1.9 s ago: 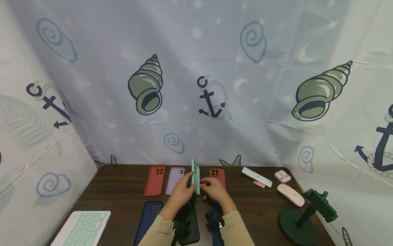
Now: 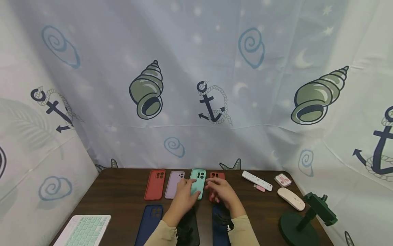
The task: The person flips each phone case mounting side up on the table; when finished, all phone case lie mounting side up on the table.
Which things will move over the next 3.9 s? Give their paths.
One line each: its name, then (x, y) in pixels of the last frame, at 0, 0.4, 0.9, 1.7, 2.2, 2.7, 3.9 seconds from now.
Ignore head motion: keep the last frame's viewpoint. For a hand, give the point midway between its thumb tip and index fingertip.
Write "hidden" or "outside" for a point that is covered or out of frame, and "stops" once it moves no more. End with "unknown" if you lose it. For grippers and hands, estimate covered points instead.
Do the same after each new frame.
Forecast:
left hand: (193, 185) (204, 187) (208, 191) (209, 193) (211, 193) (216, 192) (215, 188)
right hand: (203, 181) (219, 178) (224, 182) (220, 184) stops

